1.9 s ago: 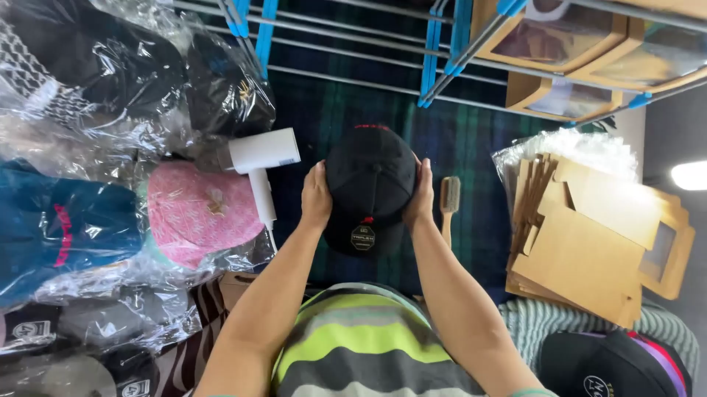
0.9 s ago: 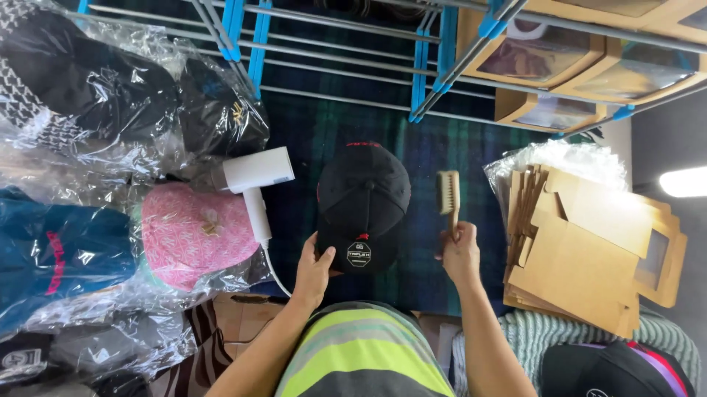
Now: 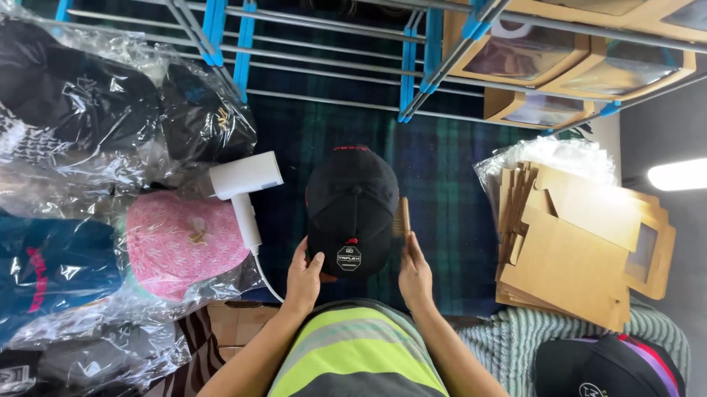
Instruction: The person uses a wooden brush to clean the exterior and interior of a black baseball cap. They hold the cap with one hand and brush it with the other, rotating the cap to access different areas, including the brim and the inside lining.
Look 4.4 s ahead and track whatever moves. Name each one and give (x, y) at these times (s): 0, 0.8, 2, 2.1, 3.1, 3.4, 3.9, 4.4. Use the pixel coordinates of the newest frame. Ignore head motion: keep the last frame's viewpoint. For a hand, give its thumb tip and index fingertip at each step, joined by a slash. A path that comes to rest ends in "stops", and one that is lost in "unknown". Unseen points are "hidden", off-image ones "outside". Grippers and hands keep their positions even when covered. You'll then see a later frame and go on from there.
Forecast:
wooden brush: (404, 229) (397, 163) (393, 212) (407, 216) (333, 167) (345, 166) (345, 128) (343, 136)
left hand: (319, 252)/(308, 236) (321, 251)/(308, 237) (319, 250)/(307, 235) (322, 247)/(306, 231) (340, 186)/(320, 149) (331, 180)/(336, 154) (341, 125)/(339, 131) (327, 144)/(346, 129)
right hand: (409, 255)/(416, 234) (417, 184)/(412, 169) (411, 239)/(415, 219) (412, 248)/(415, 223) (335, 222)/(341, 198) (396, 204)/(393, 198) (385, 194)/(384, 189) (381, 182)/(386, 175)

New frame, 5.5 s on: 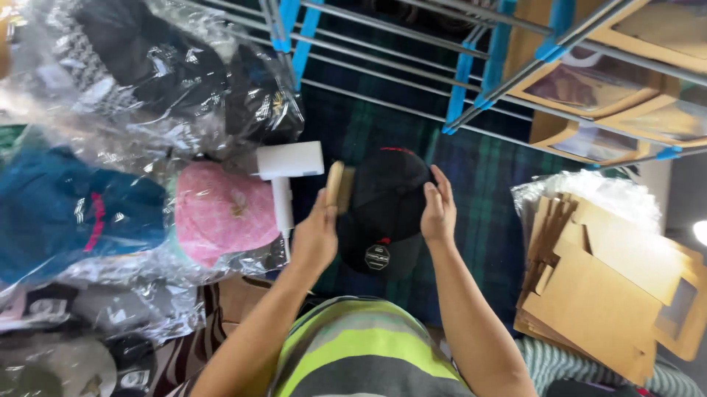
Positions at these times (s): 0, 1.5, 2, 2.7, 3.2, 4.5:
wooden brush: (335, 198) (386, 164) (328, 218) (366, 169) (336, 202) (434, 134)
left hand: (331, 209)/(324, 192) (373, 174)/(379, 151) (323, 222)/(319, 211) (354, 184)/(354, 156) (345, 216)/(331, 207) (356, 242)/(350, 234)
right hand: (430, 182)/(434, 164) (431, 183)/(434, 167) (431, 181)/(435, 165) (431, 183)/(434, 169) (347, 253)/(353, 216) (445, 144)/(443, 144)

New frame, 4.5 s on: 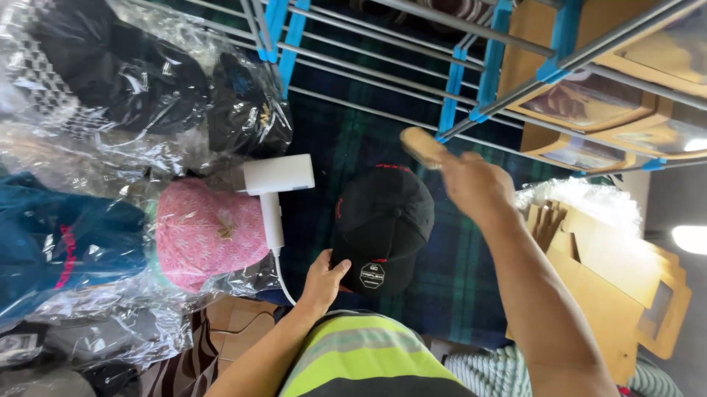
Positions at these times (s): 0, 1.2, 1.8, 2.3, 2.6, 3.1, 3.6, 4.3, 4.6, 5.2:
wooden brush: (434, 156) (413, 202) (432, 238) (416, 208) (438, 224) (418, 210) (428, 251) (441, 197) (445, 205) (408, 222)
left hand: (353, 262)/(345, 252) (355, 265)/(348, 255) (353, 257)/(341, 241) (348, 257)/(335, 241) (346, 257)/(337, 240) (344, 257)/(334, 241) (344, 255)/(333, 239) (335, 222)/(322, 204) (343, 207)/(341, 194) (337, 232)/(329, 219)
right hand: (446, 166)/(442, 165) (434, 228)/(429, 208) (439, 270)/(446, 248) (430, 237)/(426, 215) (444, 239)/(442, 228) (430, 237)/(433, 217) (434, 264)/(430, 257) (433, 204)/(436, 212) (438, 211)/(426, 231) (417, 245)/(423, 211)

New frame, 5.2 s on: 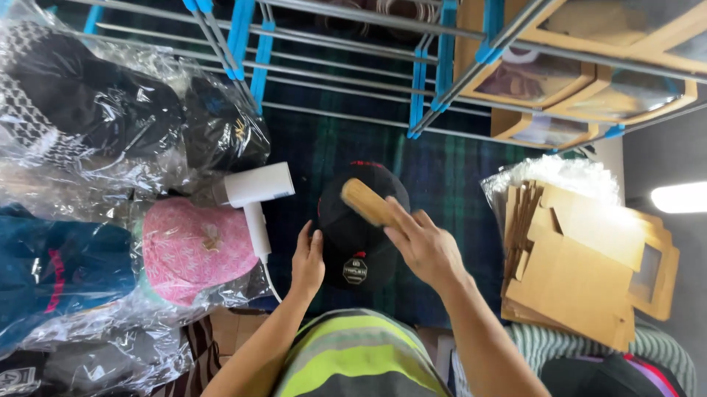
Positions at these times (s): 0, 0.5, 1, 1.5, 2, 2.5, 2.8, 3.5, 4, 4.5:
wooden brush: (378, 211) (414, 181) (410, 232) (409, 192) (395, 206) (431, 179) (349, 176) (371, 166) (311, 187) (362, 166)
left hand: (316, 231)/(309, 222) (323, 241)/(318, 230) (320, 241)/(316, 232) (322, 241)/(316, 232) (323, 242)/(317, 232) (326, 236)/(323, 221) (352, 189)/(342, 167) (364, 155)/(357, 160) (308, 190)/(305, 184) (345, 166)/(348, 156)
right hand: (390, 232)/(389, 198) (423, 194)/(423, 181) (416, 244)/(414, 236) (417, 203)/(413, 198) (409, 227)/(411, 205) (435, 199)/(440, 186) (360, 215)/(363, 192) (373, 204)/(376, 202) (592, 352)/(520, 348) (395, 186)/(397, 170)

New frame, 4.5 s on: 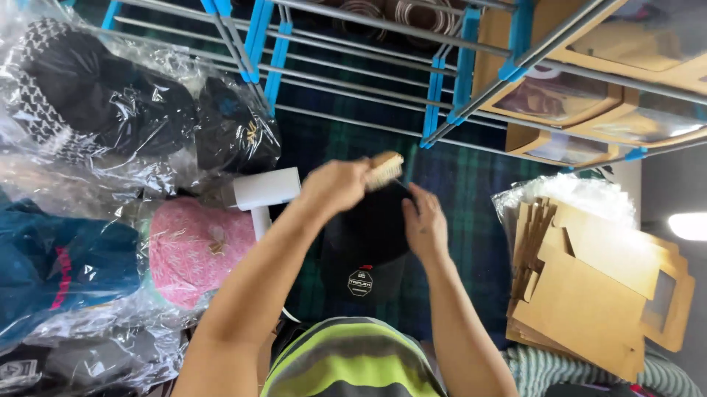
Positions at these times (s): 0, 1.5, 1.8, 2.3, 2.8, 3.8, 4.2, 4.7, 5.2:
wooden brush: (374, 174) (317, 225) (313, 249) (380, 214) (349, 298) (414, 296) (412, 292) (397, 289) (427, 269)
left hand: (357, 175)/(361, 164) (309, 235)/(308, 224) (317, 254)/(313, 246) (330, 270)/(319, 255) (316, 265)/(328, 270) (324, 269)/(327, 270) stops
right hand: (407, 197)/(410, 181) (408, 185)/(405, 183) (345, 277)/(346, 246) (380, 247)/(387, 225) (365, 320)/(363, 298) (418, 313)/(425, 304) (419, 308)/(424, 301) (419, 292)/(428, 292) (433, 278)/(442, 273)

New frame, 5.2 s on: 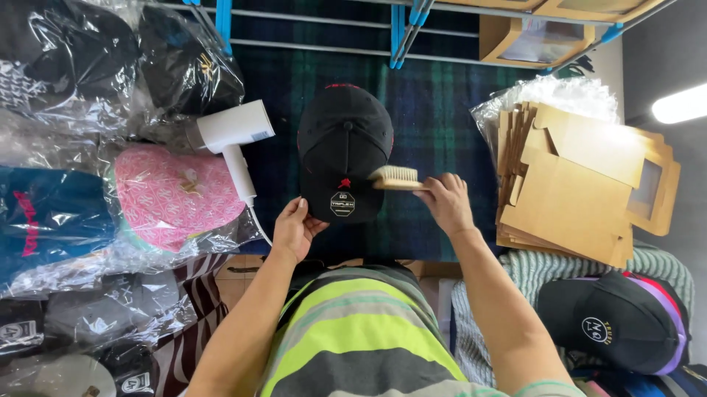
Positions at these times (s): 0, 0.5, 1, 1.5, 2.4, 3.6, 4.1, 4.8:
wooden brush: (407, 182) (402, 184) (363, 170) (417, 153) (386, 180) (398, 171) (374, 182) (315, 193)
left hand: (303, 198)/(308, 195) (304, 197)/(310, 196) (305, 197)/(311, 196) (303, 198)/(309, 196) (304, 197)/(309, 195) (315, 206)/(317, 212) (357, 189)/(346, 200) (313, 204)/(303, 211)
right hand: (414, 189)/(422, 183) (404, 198)/(412, 199) (379, 187)/(389, 192) (411, 178)/(417, 182) (395, 195)/(396, 201) (393, 200)/(392, 202) (394, 142)/(393, 141) (376, 137)/(382, 126)

